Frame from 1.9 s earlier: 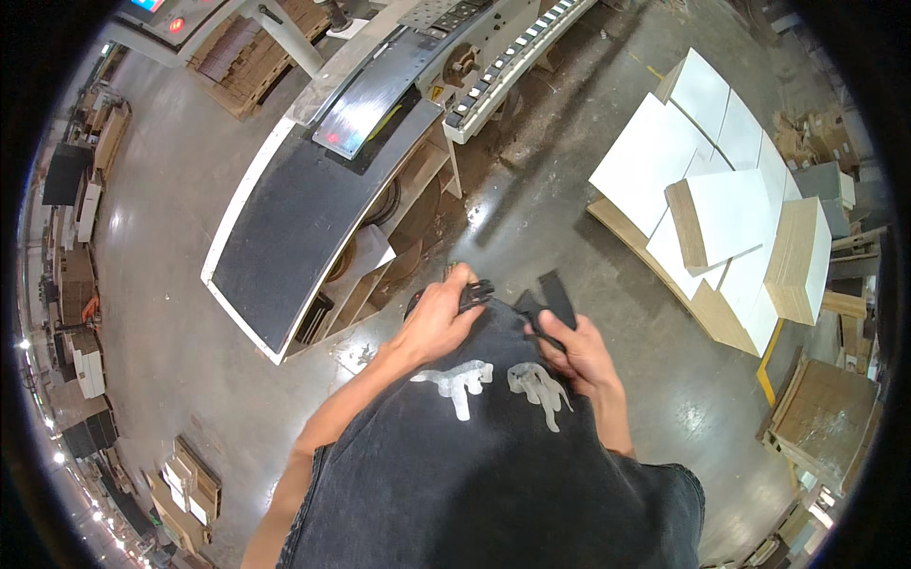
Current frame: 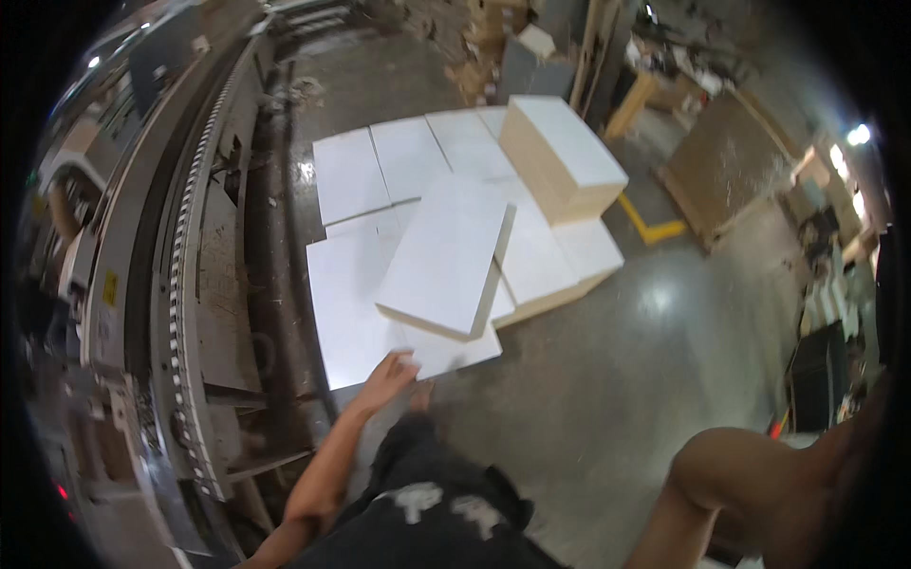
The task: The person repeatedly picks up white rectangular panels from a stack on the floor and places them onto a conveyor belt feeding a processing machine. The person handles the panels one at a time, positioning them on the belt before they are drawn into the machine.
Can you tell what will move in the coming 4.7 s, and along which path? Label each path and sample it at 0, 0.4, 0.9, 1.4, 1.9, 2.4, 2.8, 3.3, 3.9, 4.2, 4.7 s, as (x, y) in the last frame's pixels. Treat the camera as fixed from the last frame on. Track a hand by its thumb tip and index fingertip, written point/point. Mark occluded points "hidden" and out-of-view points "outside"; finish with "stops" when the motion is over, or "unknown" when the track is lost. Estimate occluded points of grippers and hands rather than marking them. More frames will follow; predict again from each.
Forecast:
white rectangular panel: (446, 253) (447, 248) (446, 253) (438, 282) (372, 395) (258, 528) (211, 538) (185, 520) (161, 441) (178, 413) (164, 370)
left hand: (409, 383)/(404, 363) (441, 316)/(432, 335) (428, 321)/(430, 331) (400, 364)/(406, 369) (317, 462)/(324, 466) outside outside outside (228, 543)/(238, 543) (205, 505)/(220, 506) (181, 442)/(189, 446)

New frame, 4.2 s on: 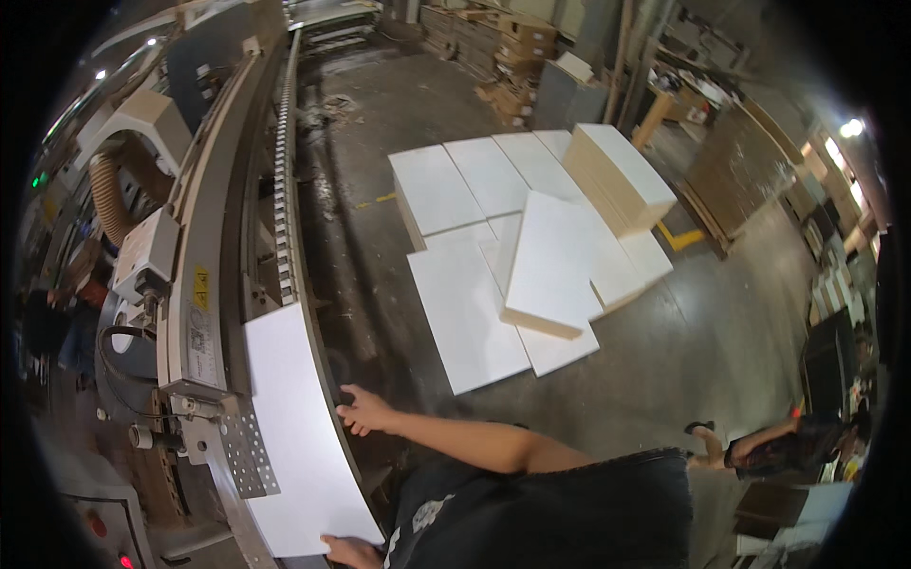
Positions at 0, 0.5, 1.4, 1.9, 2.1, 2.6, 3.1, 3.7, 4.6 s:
white rectangular panel: (299, 434) (292, 376) (343, 62) stops
white rectangular panel: (552, 260) (552, 260) (550, 262) (549, 266) (552, 292) (529, 315) (424, 470) (367, 559) (327, 511)
left hand: (317, 535)/(330, 533) (301, 468)/(305, 471) (766, 315)/(756, 305) (655, 346)/(647, 340) (536, 384)/(535, 387) (495, 372)/(490, 377) (429, 563)/(429, 556) outside outside
right hand: (343, 411)/(346, 390) (533, 406)/(529, 406) (567, 314)/(571, 322) (559, 328)/(555, 340) (561, 347)/(551, 361) (558, 355)/(543, 370) (499, 399)/(494, 408) (399, 492)/(398, 490) (359, 451)/(353, 410)

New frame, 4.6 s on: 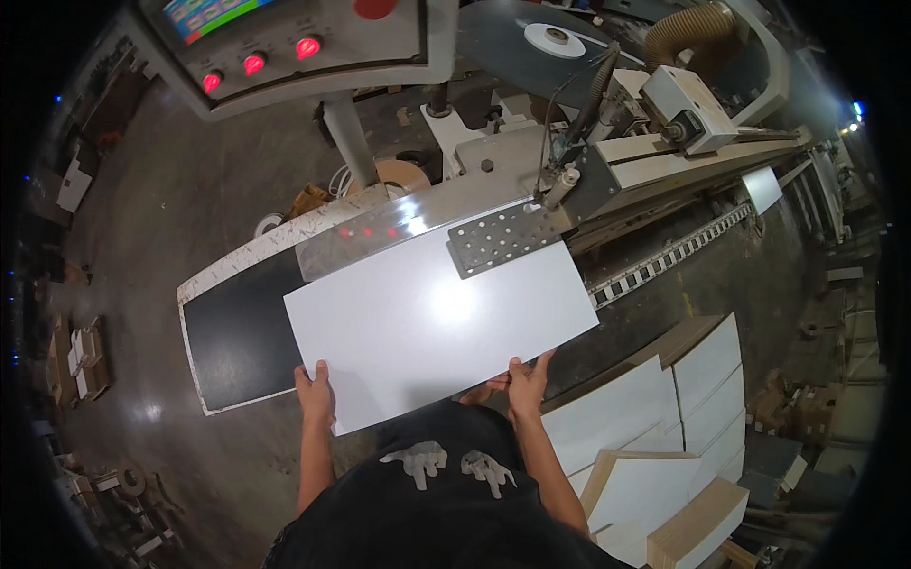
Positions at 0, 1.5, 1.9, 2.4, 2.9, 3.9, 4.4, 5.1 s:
white rectangular panel: (441, 327) (761, 202) stops
white rectangular panel: (641, 495) (641, 495) (647, 493) (646, 495) (635, 495) (600, 480) (463, 411) (385, 338)
left hand: (319, 361)/(313, 360) (474, 363)/(469, 342) (488, 472)/(482, 448) (519, 485)/(513, 467) (471, 484)/(465, 469) (550, 447)/(542, 442) (330, 415)/(338, 412) (288, 376)/(288, 377)
right hand: (516, 360)/(553, 348) (569, 508)/(551, 502) (581, 502)/(559, 510) (579, 505)/(567, 501) (566, 512)/(554, 506) (567, 507)/(556, 491) (512, 452)/(502, 443) (456, 366)/(446, 369)

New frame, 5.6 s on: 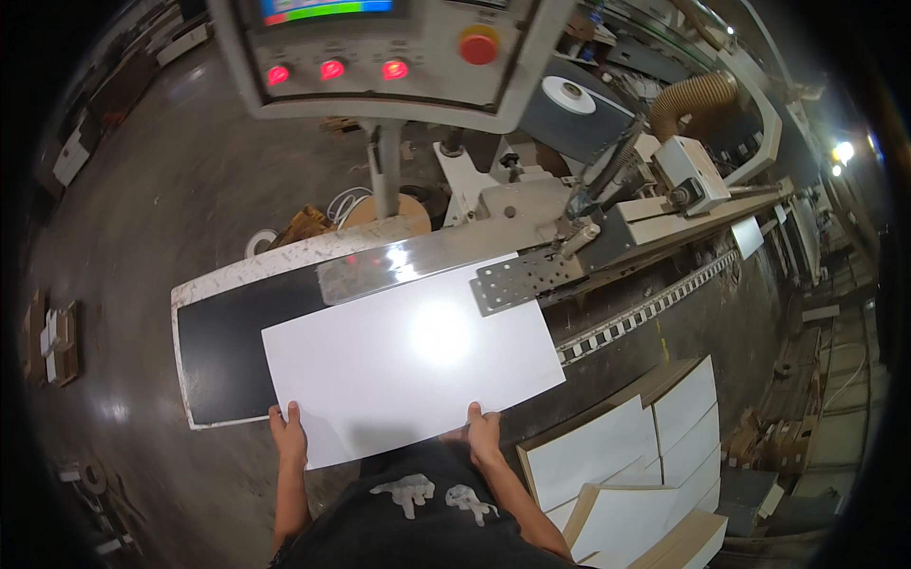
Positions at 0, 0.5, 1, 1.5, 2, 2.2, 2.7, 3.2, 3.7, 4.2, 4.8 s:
white rectangular panel: (416, 361) (460, 359) (506, 316) (570, 315) (746, 264) stops
white rectangular panel: (626, 523) (626, 523) (626, 523) (626, 523) (624, 519) (625, 516) (619, 517) (591, 503) (590, 501) (594, 498) (583, 502)
left hand: (291, 401)/(287, 403) (328, 385)/(322, 386) (396, 343)/(382, 349) (486, 326)/(466, 323) (593, 474)/(588, 458) (605, 485)/(589, 466) (602, 492)/(585, 465) (532, 458)/(530, 445) (461, 446)/(456, 446) (351, 419)/(347, 422) (510, 502)/(499, 499)
right hand: (472, 403)/(470, 407) (518, 379)/(518, 384) (574, 381)/(569, 384) (525, 531)/(511, 528) (568, 546)/(549, 546) (577, 540)/(561, 540) (564, 537)/(552, 533) (518, 523)/(505, 527) (522, 525)/(513, 527) (527, 508)/(514, 497) (499, 526)/(491, 516)

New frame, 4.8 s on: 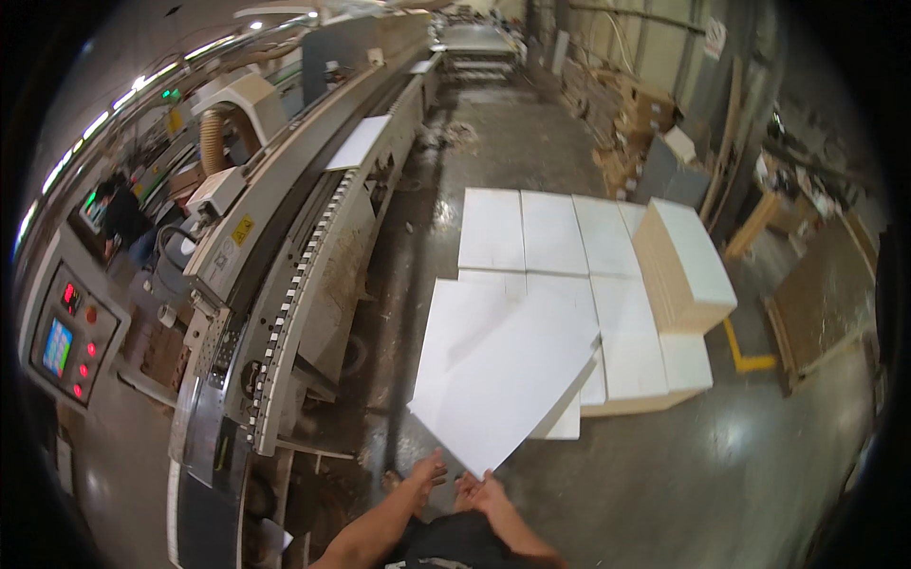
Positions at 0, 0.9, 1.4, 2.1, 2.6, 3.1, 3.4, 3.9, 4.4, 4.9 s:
white rectangular panel: (501, 377) (274, 471) (221, 466) (211, 406) (232, 379) (261, 336) (343, 139) stops
white rectangular panel: hidden (505, 363) (505, 363) (505, 363) (505, 363) (505, 363) (505, 363) (525, 360) (532, 356) (523, 358)
left hand: (437, 452)/(440, 459) (254, 543)/(265, 539) (243, 542)/(252, 543) (241, 518)/(250, 526) (240, 463)/(251, 475) (249, 411)/(258, 421) (252, 404)/(248, 401) (372, 474)/(366, 469) (376, 467)/(368, 460) (373, 465)/(368, 460)
right hand: (489, 470)/(469, 474) (368, 464)/(369, 470) (285, 439)/(292, 446) (297, 410)/(302, 413) (298, 350)/(304, 359) (429, 451)/(442, 446) (490, 466)/(488, 480) (489, 427)/(514, 445) (495, 440)/(504, 453) (475, 437)/(482, 460)

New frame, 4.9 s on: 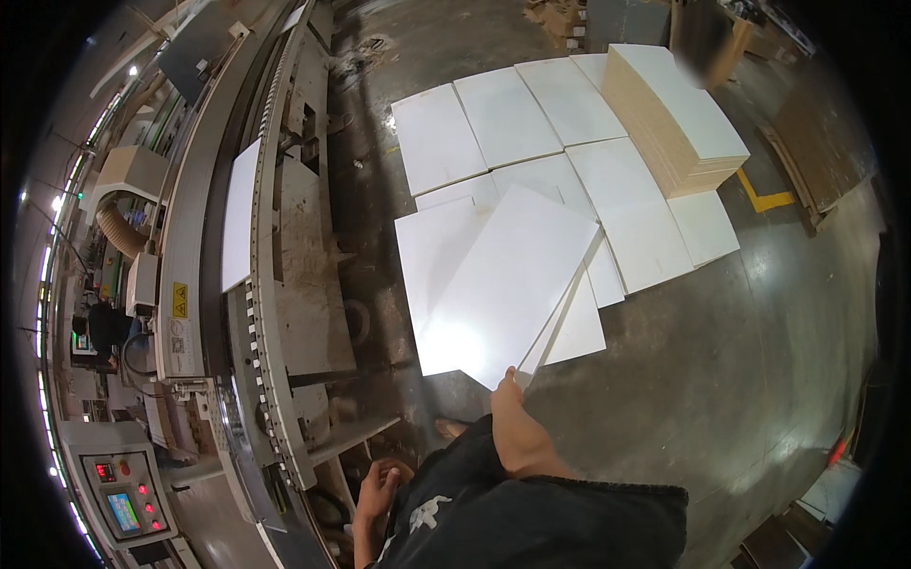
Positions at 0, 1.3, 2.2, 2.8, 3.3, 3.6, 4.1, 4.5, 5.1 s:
white rectangular panel: (512, 284) (489, 295) (367, 389) (284, 536) (267, 525) (251, 510) (237, 462) (237, 436) (247, 365)
left hand: (398, 471)/(394, 463) (462, 381)/(456, 394) (345, 442)/(356, 446) (347, 568)/(357, 566) (333, 557)/(343, 559) (337, 556)/(348, 558) (318, 526)/(329, 532) (292, 484)/(302, 485) (271, 430)/(286, 424)
right hand: (498, 375)/(514, 393) (528, 362)/(536, 363) (487, 340)/(477, 345) (331, 471)/(343, 475) (311, 465)/(323, 464) (313, 460)/(329, 459) (307, 411)/(317, 405) (290, 357)/(308, 362) (498, 412)/(514, 418)

